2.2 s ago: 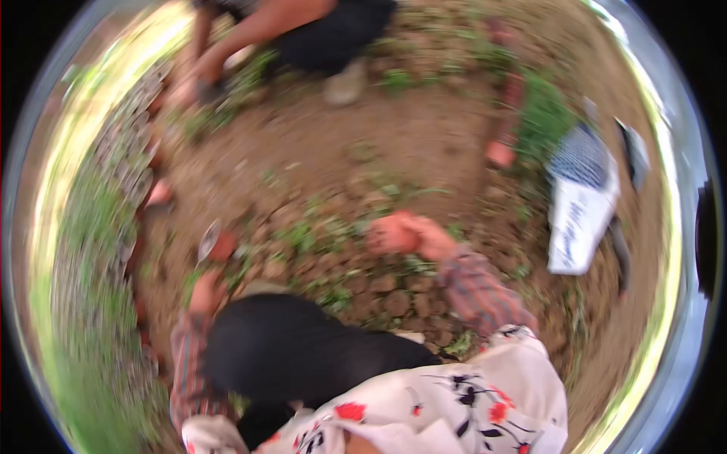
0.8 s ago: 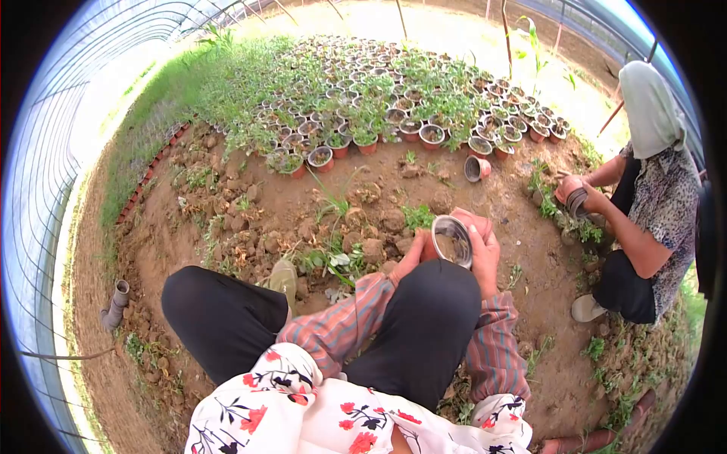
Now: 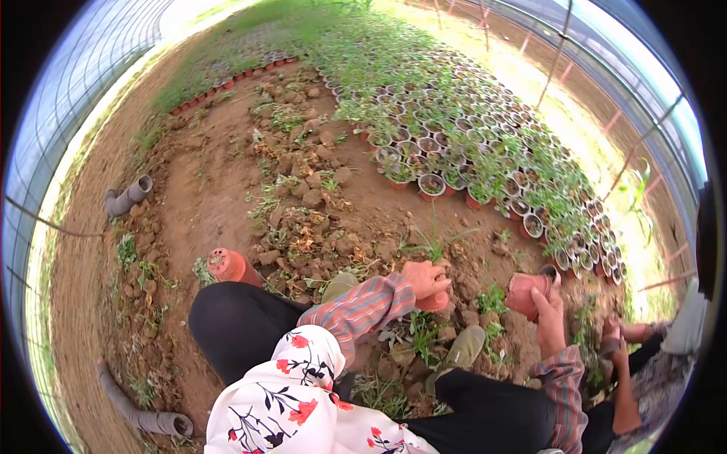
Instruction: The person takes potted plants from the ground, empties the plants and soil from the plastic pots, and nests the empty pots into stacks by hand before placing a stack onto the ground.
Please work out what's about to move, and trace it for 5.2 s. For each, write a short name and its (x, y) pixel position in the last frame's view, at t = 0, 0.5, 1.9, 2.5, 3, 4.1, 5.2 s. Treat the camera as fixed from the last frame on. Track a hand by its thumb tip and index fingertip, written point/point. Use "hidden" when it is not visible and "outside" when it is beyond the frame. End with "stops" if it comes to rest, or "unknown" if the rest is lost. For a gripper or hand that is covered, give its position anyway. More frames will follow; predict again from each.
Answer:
short stack of red plastic pots: (527, 294) (485, 286) (525, 291) (565, 315) (562, 303) (515, 282) (523, 285)
red plastic pot: (432, 297) (414, 294) (526, 271) hidden hidden hidden hidden
red plastic pot: (431, 186) (431, 186) (431, 186) (431, 186) (431, 186) (431, 186) (493, 297)
left hand: (448, 284)/(440, 277) (427, 286)/(420, 278) (525, 287)/(531, 251) (502, 309)/(502, 307) (495, 282)/(494, 283) (493, 250)/(492, 234) (493, 267)/(506, 287)
right hand: (534, 288)/(529, 280) (493, 279)/(488, 274) (533, 285)/(528, 278) (558, 301)/(561, 302) (552, 292)/(557, 294) (520, 279)/(517, 274) (521, 286)/(522, 283)

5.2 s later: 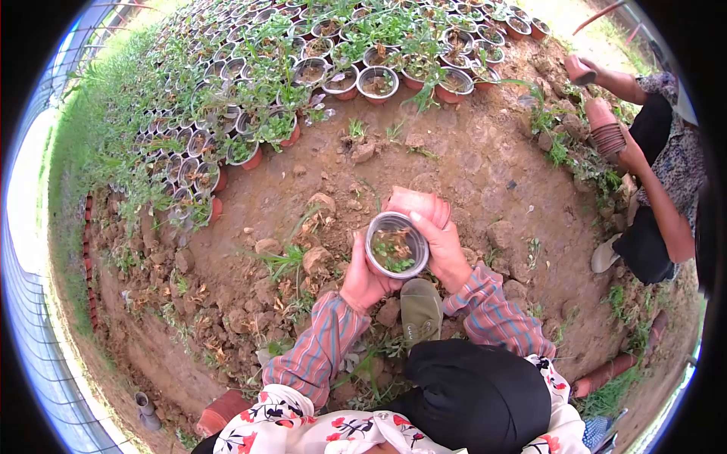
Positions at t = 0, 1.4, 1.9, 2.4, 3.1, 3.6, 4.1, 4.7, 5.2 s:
short stack of red plastic pots: (418, 209) (408, 223) (442, 222) (410, 203) (425, 218) (425, 223) (430, 225) (413, 231) (406, 227)
red plastic pot: (396, 245) (386, 209) hidden hidden hidden hidden hidden hidden hidden
red plastic pot: (244, 153) (244, 153) (243, 152) (395, 245) (355, 239) (347, 233) (303, 189) (376, 200) (377, 201)
left hand: (353, 231)/(398, 227) (405, 231)/(382, 194) (257, 162)/(247, 158) (379, 271)/(382, 257) (348, 227)/(340, 217) (350, 253)/(343, 223) (309, 218)/(305, 209) (380, 220)/(343, 172) (396, 220)/(355, 179)
right hand: (415, 216)/(414, 204) (414, 206)/(397, 192) (448, 213)/(440, 196) (405, 213)/(401, 198) (427, 215)/(420, 196) (426, 219)/(422, 205) (432, 219)/(425, 206) (419, 220)/(409, 209) (420, 215)/(404, 203)

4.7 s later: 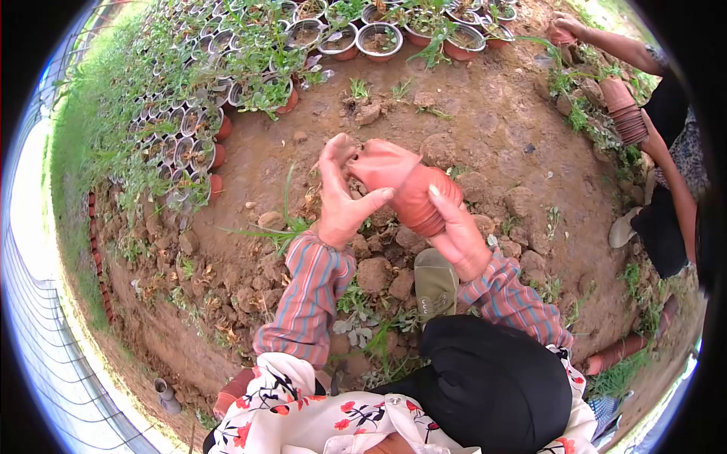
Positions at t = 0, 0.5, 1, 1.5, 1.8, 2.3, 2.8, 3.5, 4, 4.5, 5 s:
short stack of red plastic pots: (427, 200) (419, 196) (445, 180) (467, 183) (438, 163) (429, 192) (449, 189) (446, 192) stops
red plastic pot: (278, 96) (278, 96) (278, 96) (296, 100) (414, 200) (395, 231) (371, 232) (380, 246) (376, 251) (363, 217) (390, 171)
left hand: (389, 189)/(344, 137) (408, 189)/(358, 144) (332, 139)/(318, 128) (297, 123)/(296, 117) (387, 225)/(396, 211) (354, 218)/(387, 208) (371, 231)/(360, 202) (377, 257)/(378, 226) (377, 246)/(365, 233) (343, 204)/(342, 201) (362, 165)/(361, 163)
right hand: (433, 188)/(421, 175) (435, 182)/(416, 169) (451, 178)/(438, 152) (467, 181)/(461, 158) (428, 176)/(427, 146) (424, 208)/(414, 177) (453, 187)/(445, 161) (448, 189)/(442, 167) (449, 190)/(440, 172) (449, 192)/(438, 170) (444, 186)/(433, 167)

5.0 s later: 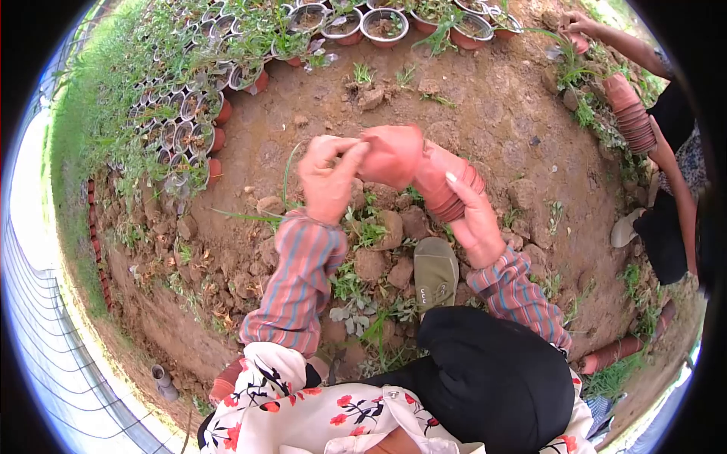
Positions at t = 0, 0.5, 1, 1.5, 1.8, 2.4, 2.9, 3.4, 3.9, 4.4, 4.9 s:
short stack of red plastic pots: (448, 182) (419, 184) (455, 186) (462, 186) (466, 186) (431, 169) (443, 167) (454, 169) (450, 179) stops
red plastic pot: (392, 155) (396, 173) hidden hidden hidden hidden hidden hidden hidden hidden hidden
red plastic pot: (207, 171) (207, 171) (204, 172) (202, 170) (208, 168) (390, 196) (379, 209) (379, 220) (376, 225) (365, 226) (357, 215)
left hand: (363, 149)/(362, 146) (417, 194)/(404, 160) (213, 175)/(208, 177) (218, 178)/(212, 177) (221, 173)/(212, 176) (359, 216)/(362, 206) (327, 187)/(370, 181) (376, 200)/(370, 191) (375, 213)/(366, 199) (363, 215)/(350, 198) (361, 231)/(344, 213)
right hand: (447, 173)/(436, 153) (415, 193)/(407, 159) (471, 172)/(457, 159) unknown

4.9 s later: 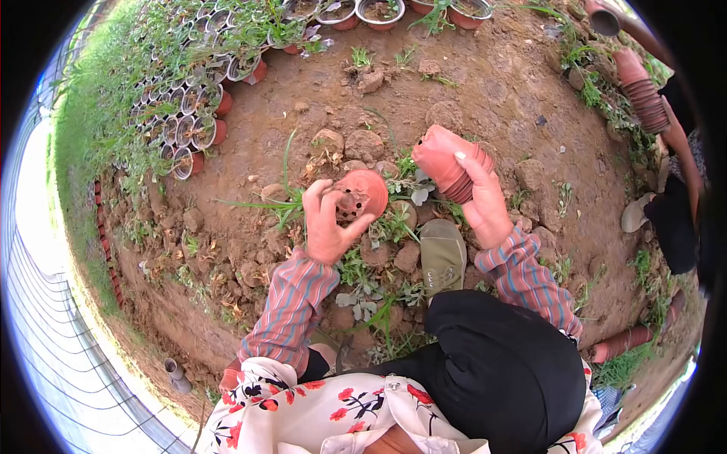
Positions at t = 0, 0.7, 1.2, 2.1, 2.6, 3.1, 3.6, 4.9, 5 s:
short stack of red plastic pots: (453, 163) (434, 174) (422, 156) (479, 163) (396, 243) hidden outside outside outside
red plastic pot: (360, 197) (387, 147) hidden hidden hidden hidden hidden hidden hidden
red plastic pot: (208, 133) (208, 133) (208, 133) (244, 128) (372, 308) (332, 325) (332, 306) (286, 321) (288, 350)
left hand: (364, 214)/(345, 196) (363, 157)/(354, 146) (397, 185)/(387, 156) (241, 153)/(238, 149) (335, 330)/(294, 287) (256, 348)/(294, 309) (330, 294)/(320, 290) (266, 351)/(257, 309) (253, 384)/(247, 338)
right hand: (460, 154)/(452, 141) (442, 154)/(429, 141) (421, 160)/(420, 135) (482, 158)/(481, 141) (378, 292)/(354, 216) outside unknown

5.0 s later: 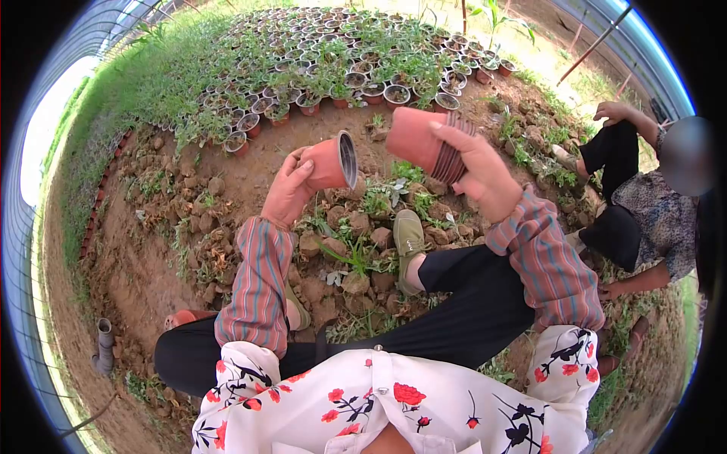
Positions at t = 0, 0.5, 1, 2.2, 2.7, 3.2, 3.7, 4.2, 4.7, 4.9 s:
short stack of red plastic pots: (432, 143) (411, 143) (383, 141) (526, 162) (495, 170) (500, 178) (403, 88) hidden hidden hidden
red plastic pot: (332, 162) (340, 143) (383, 132) hidden hidden hidden hidden hidden hidden hidden
tall stack of red plastic pots: (476, 173) (476, 173) (476, 173) (476, 173) (467, 174) (472, 160) (350, 100) (90, 310) (146, 343) (158, 322)
left hand: (311, 158)/(315, 148) (323, 142)/(309, 123) (353, 157)/(363, 137) (357, 220)/(353, 216) (385, 214)/(384, 210) (412, 192)/(400, 173) (320, 99)/(333, 87) (82, 361)/(81, 344) (138, 350)/(112, 340) (165, 325)/(138, 312)
right hand: (434, 123)/(420, 122) (407, 134)/(397, 125) (401, 142)/(391, 128) (516, 160)/(521, 159) (489, 171)/(489, 169) (500, 170)/(496, 166) (402, 63)/(385, 68) (230, 93)/(227, 99) (270, 120)/(271, 122) (268, 143)/(271, 145)

